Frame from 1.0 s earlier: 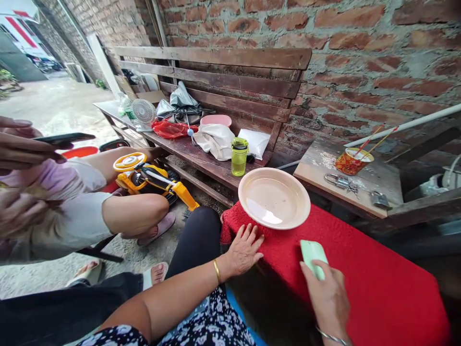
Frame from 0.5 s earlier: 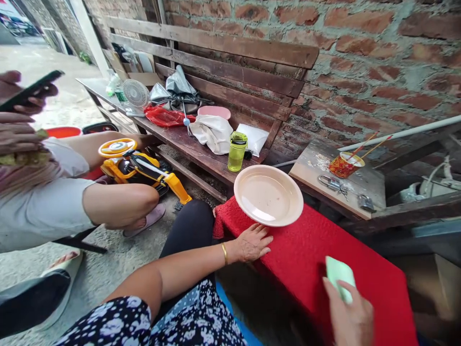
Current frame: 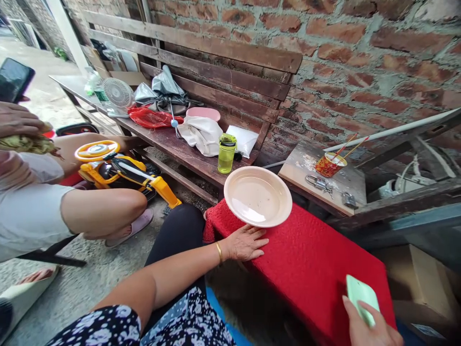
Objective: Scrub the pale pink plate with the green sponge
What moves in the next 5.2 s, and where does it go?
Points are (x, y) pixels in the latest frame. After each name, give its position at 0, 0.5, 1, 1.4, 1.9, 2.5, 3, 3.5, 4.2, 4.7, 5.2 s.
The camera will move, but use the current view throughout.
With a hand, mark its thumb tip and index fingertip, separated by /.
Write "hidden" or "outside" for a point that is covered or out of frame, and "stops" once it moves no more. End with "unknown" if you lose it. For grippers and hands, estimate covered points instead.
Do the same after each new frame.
pale green scrubbing sponge: (344, 275) (359, 277) (340, 254) (295, 209) (395, 275) (322, 237) (328, 251) (420, 337) (406, 344) (296, 270) (316, 288)
left hand: (263, 254)/(267, 241) (263, 253)/(267, 243) (262, 252)/(266, 243) (261, 252)/(266, 242) (261, 253)/(266, 243) (260, 251)/(266, 242) (260, 250)/(265, 242) (261, 249)/(265, 242) (259, 245)/(263, 241) (257, 243)/(262, 241) (255, 241)/(261, 239)

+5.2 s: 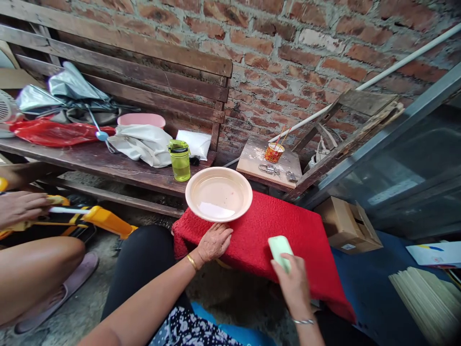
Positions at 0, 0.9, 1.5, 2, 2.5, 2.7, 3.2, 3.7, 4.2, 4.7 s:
pale green scrubbing sponge: (282, 252) (249, 270) (323, 311) (225, 249) (255, 247) (230, 235) (236, 231) (301, 248) (275, 230) (278, 226)
left hand: (229, 236)/(234, 232) (224, 234)/(231, 233) (223, 237)/(229, 238) (212, 226)/(219, 224) (207, 224)/(214, 221) (209, 224)/(216, 221) (213, 230)/(221, 226) (224, 242)/(229, 240) (227, 240)/(233, 234) (231, 240)/(234, 233)
right hand: (276, 261)/(280, 258) (254, 282)/(250, 273) (342, 323)/(322, 311) (229, 260)/(228, 254) (249, 254)/(256, 249) (228, 244)/(230, 238) (230, 236)/(238, 236) (291, 245)/(298, 250) (270, 237)/(275, 234) (274, 232)/(277, 229)

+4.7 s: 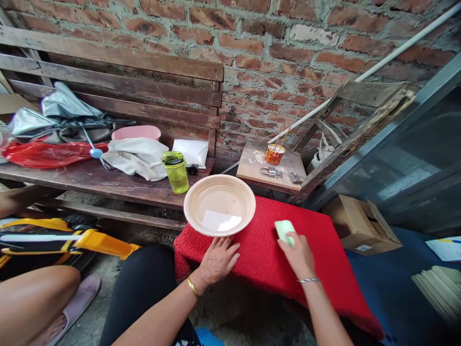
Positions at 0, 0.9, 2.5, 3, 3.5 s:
pale green scrubbing sponge: (286, 233) (264, 207) (332, 246) (317, 249) (359, 275)
right hand: (282, 240)/(285, 236) (261, 214)/(263, 211) (323, 249)/(326, 246) (314, 257)/(316, 252) (358, 274)/(357, 275)

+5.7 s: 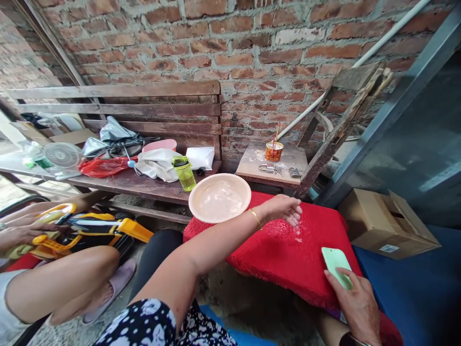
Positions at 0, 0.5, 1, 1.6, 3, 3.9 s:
pale green scrubbing sponge: (337, 266) (281, 232) (323, 238) (338, 243) (353, 279) (296, 262)
left hand: (305, 202)/(300, 214) (247, 250)/(250, 235) (246, 247)/(248, 234) (249, 245)/(250, 234) (245, 242)/(248, 232) (244, 241)/(247, 232)
right hand: (329, 271)/(335, 270) (276, 240)/(279, 235) (311, 236)/(320, 239) (330, 238)/(333, 245) (342, 282)/(349, 280) (294, 272)/(296, 266)

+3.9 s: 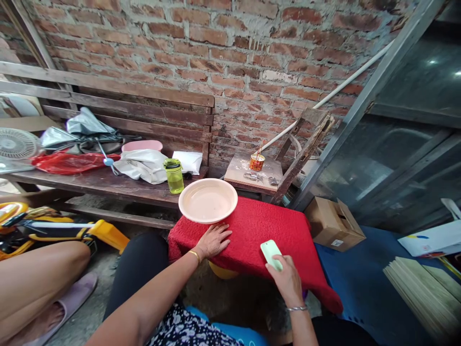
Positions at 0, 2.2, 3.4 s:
pale green scrubbing sponge: (272, 255) (244, 226) (247, 206)
left hand: (228, 240)/(231, 232) (210, 236)/(216, 234) (226, 242)/(226, 237)
right hand: (271, 262)/(273, 258) (237, 228)/(245, 232) (244, 209)/(247, 209)

